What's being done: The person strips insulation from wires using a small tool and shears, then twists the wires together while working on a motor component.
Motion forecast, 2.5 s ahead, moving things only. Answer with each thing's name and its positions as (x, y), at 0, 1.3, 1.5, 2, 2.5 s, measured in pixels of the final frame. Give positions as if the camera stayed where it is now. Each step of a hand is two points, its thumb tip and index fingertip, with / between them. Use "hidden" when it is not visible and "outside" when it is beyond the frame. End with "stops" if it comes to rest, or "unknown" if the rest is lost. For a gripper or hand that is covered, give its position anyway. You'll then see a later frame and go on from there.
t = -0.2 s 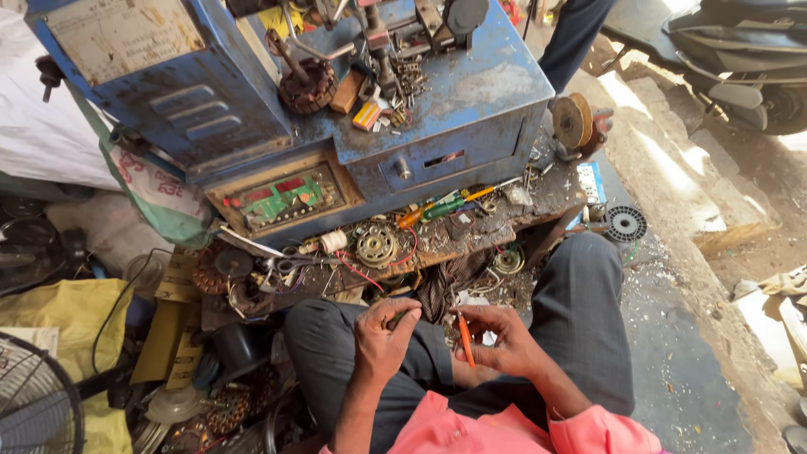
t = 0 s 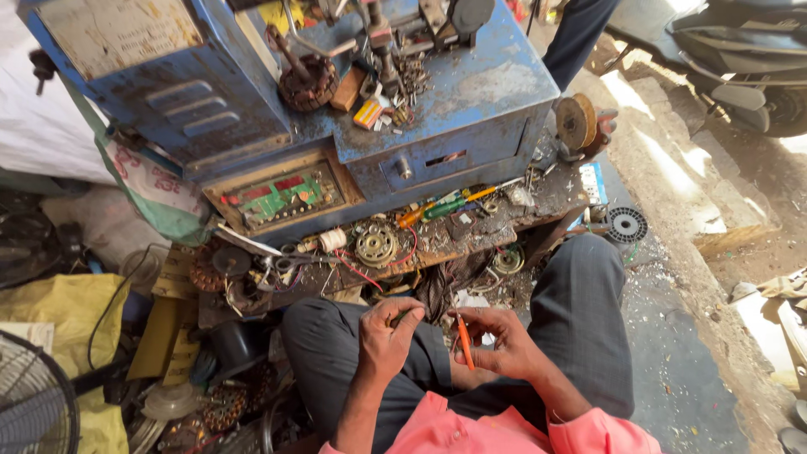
orange-handled scissors: (464, 340) (447, 348) stops
small metal motor component: (397, 319) (416, 322) stops
right hand: (459, 363)/(450, 315) (451, 379)/(433, 334) stops

